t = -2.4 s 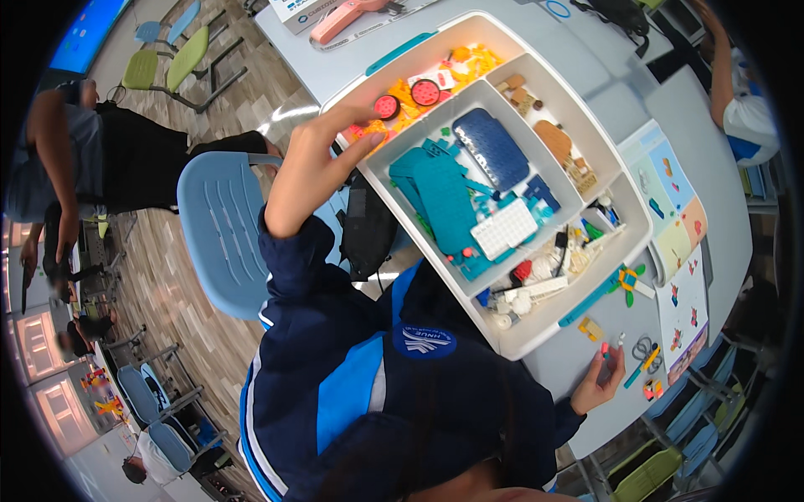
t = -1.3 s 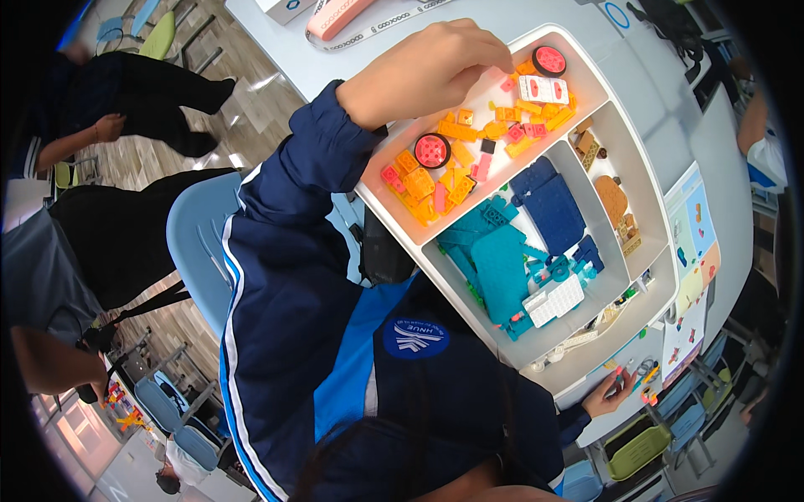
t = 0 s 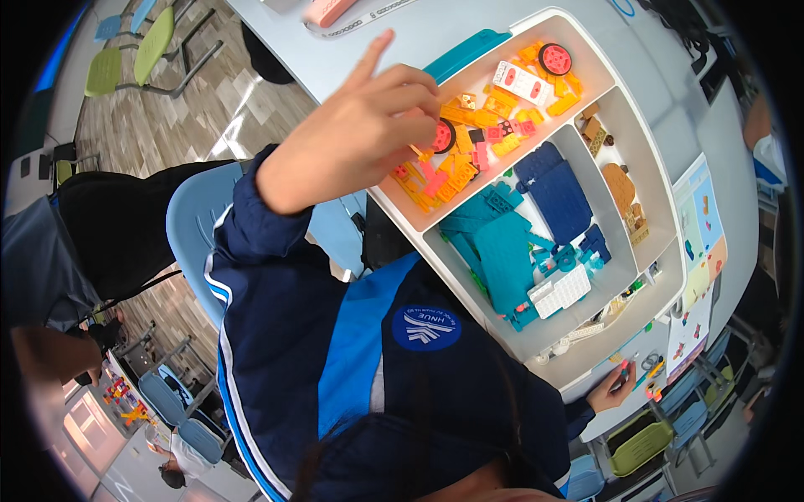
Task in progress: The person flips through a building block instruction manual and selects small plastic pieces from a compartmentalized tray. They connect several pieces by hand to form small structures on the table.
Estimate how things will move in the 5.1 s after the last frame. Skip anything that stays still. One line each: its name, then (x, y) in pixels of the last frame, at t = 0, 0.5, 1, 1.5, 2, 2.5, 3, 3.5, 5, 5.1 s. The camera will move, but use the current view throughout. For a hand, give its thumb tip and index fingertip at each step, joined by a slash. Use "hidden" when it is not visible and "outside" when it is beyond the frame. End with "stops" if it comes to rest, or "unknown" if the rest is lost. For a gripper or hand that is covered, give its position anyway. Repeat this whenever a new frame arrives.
wide yellow brick: (421, 152) (327, 139) (375, 175) (370, 130) (373, 121) (374, 103) (380, 95) (375, 99) (382, 91) (386, 91)
left hand: (402, 141)/(416, 139) (330, 149)/(322, 135) (420, 168)/(394, 156) (385, 125)/(381, 116) (402, 115)/(391, 105) (398, 93)/(393, 96) (409, 91)/(400, 87) (403, 94)/(393, 91) (416, 91)/(410, 86) (415, 91)/(411, 85)

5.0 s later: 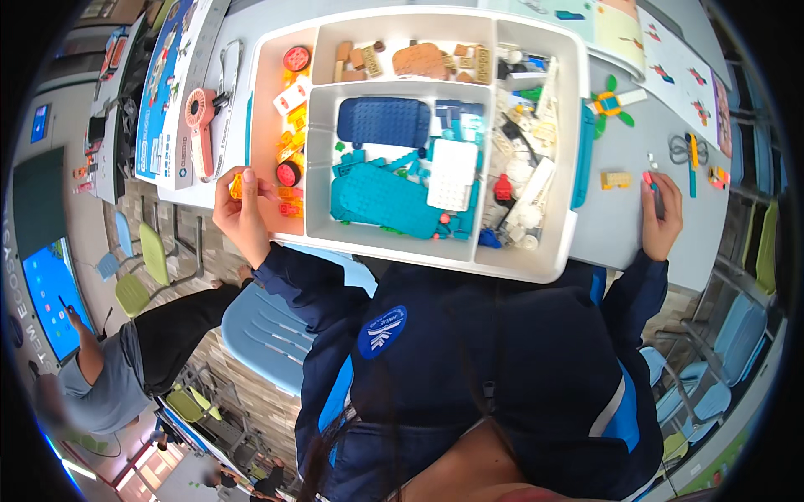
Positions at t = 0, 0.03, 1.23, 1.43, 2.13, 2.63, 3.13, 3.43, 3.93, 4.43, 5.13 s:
wide yellow brick: (236, 187) (239, 184) (299, 182) (302, 176) (310, 181) (305, 178) (305, 178) (307, 177) (312, 176) (312, 184) (310, 182)
left hand: (248, 170)/(248, 169) (250, 169)/(250, 167) (313, 166)/(299, 149) (315, 165)/(301, 149) (327, 169)/(310, 154) (321, 175)/(303, 153) (318, 171)/(308, 162) (317, 172)/(310, 160) (324, 170)/(315, 159) stops
right hand: (650, 189)/(656, 178) (649, 190)/(655, 177) (632, 192)/(642, 173) (632, 192)/(643, 173) (635, 191)/(644, 172) (633, 190)/(642, 172) (634, 191)/(644, 170) (666, 181)/(678, 159) (675, 72)/(716, 85) (670, 78)/(712, 88) (669, 79)/(708, 84)

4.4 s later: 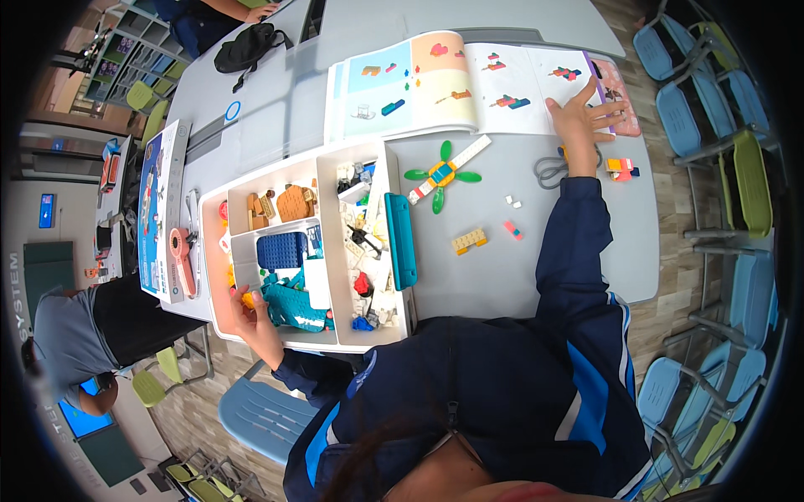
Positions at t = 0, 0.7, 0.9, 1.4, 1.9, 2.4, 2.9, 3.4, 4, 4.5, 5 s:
right hand: (549, 98)/(597, 77) (549, 99)/(591, 76) (548, 100)/(592, 76) (559, 106)/(582, 58) (575, 112)/(591, 61) (565, 80)/(568, 41) (370, 125)/(386, 80) (471, 44)/(484, 7) (596, 89)/(613, 68) (612, 105)/(624, 85) (579, 69)/(591, 49)

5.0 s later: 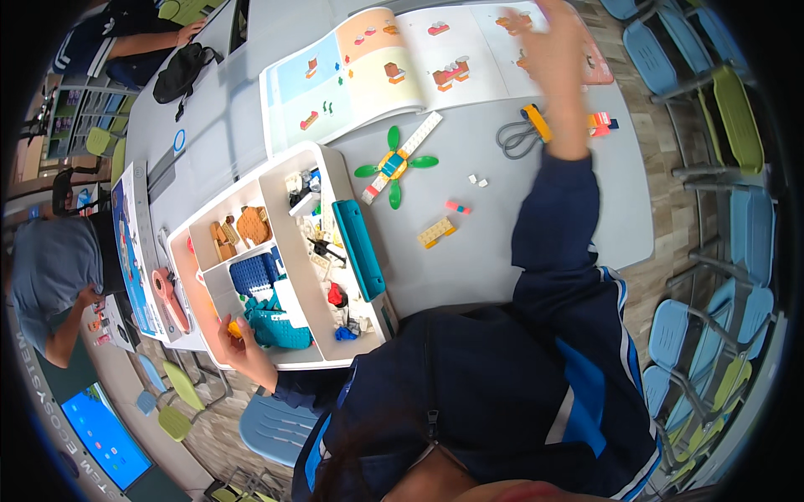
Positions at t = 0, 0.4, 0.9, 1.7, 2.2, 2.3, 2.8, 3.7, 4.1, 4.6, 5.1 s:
instruction manual: (411, 60) (412, 61) (409, 60) (412, 62) (425, 52) (409, 55) (407, 60) (406, 67) stops
wide yellow brick: (235, 329) (235, 332) (237, 332) (238, 330) (240, 331) (239, 329) (239, 331) (456, 368) (414, 243) (391, 254) (391, 254)
tan studded plate assembly: (436, 232) (436, 232) (436, 232) (436, 232) (436, 232) (436, 232) (436, 232) (436, 232) (462, 212) (470, 233) (467, 242)
small yellow piece: hidden hidden hidden hidden hidden hidden hidden hidden (454, 218) (457, 236) (459, 248)
left hand: (238, 322)/(230, 318) (238, 321)/(229, 318) (239, 322)/(231, 318) (242, 320)/(233, 316) (242, 321)/(232, 317) (242, 320)/(232, 316) (244, 321)/(229, 317) (458, 356)/(476, 337) (428, 262)/(432, 228) (466, 261)/(458, 243) (459, 256)/(455, 250)
right hand: (527, 18)/outside (340, 133)/(328, 109) (343, 133)/(343, 121) (401, 39)/(396, 38) (428, 54)/(417, 25) (393, 82)/(383, 54) (382, 122)/(373, 92) (455, 237)/(437, 214) (470, 220)/(468, 208) (474, 240)/(475, 228) (479, 244)/(476, 234)

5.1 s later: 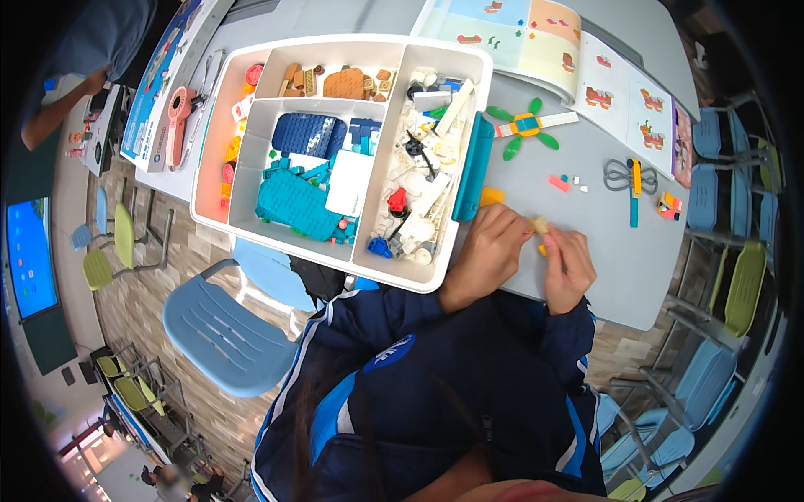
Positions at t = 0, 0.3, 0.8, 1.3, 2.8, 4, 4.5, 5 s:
tan studded plate assembly: (541, 228) (559, 212) (569, 225) stops
left hand: (528, 236)/(532, 228) (525, 242)/(535, 229) (528, 247)/(533, 235) (521, 251)/(530, 238) (518, 255)/(536, 221) (524, 273)/(532, 256) (530, 255)/(534, 245) (524, 258)/(530, 244)
right hand: (548, 237)/(553, 226) (567, 223)/(571, 211) (541, 205)/(534, 180) (458, 146)/(453, 139) (488, 191)/(449, 188) (467, 209)/(456, 183) (471, 111)/(469, 112) (463, 131)/(463, 127)

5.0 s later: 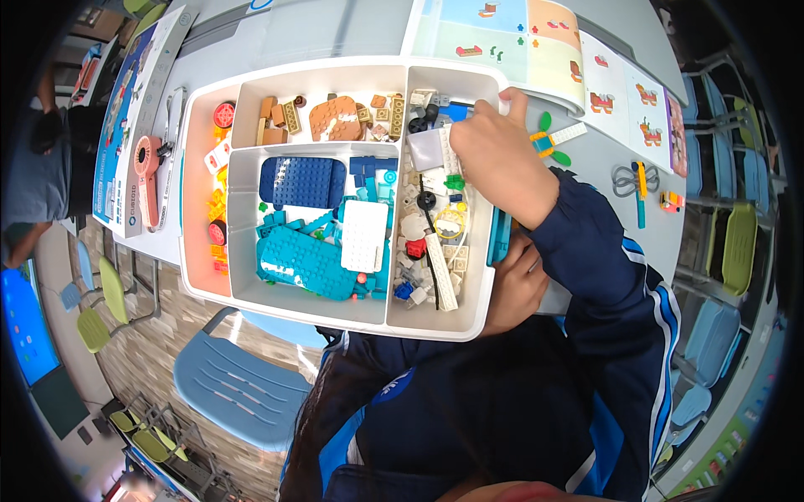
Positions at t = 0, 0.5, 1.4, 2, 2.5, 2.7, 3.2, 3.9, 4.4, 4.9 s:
small white brick: hidden (510, 181) (550, 257) (550, 262) (549, 259) (549, 257) (561, 257) stops
left hand: (543, 277)/(548, 264) (548, 268)/(551, 257) (541, 264)/(548, 239) (547, 273)/(551, 249) (541, 263)/(549, 260) (546, 265)/(554, 257) (552, 268)/(556, 256) (543, 278)/(548, 260) (546, 266)/(551, 253) (546, 268)/(552, 254)
right hand: (471, 157)/(471, 154) (530, 184)/(507, 162) (559, 255)/(554, 248) (557, 259)/(554, 260) (546, 253)/(556, 259) (555, 254)/(556, 253) (529, 198)/(508, 164) (279, 117)/(279, 114) (375, 86)/(377, 77) (586, 257)/(588, 238)

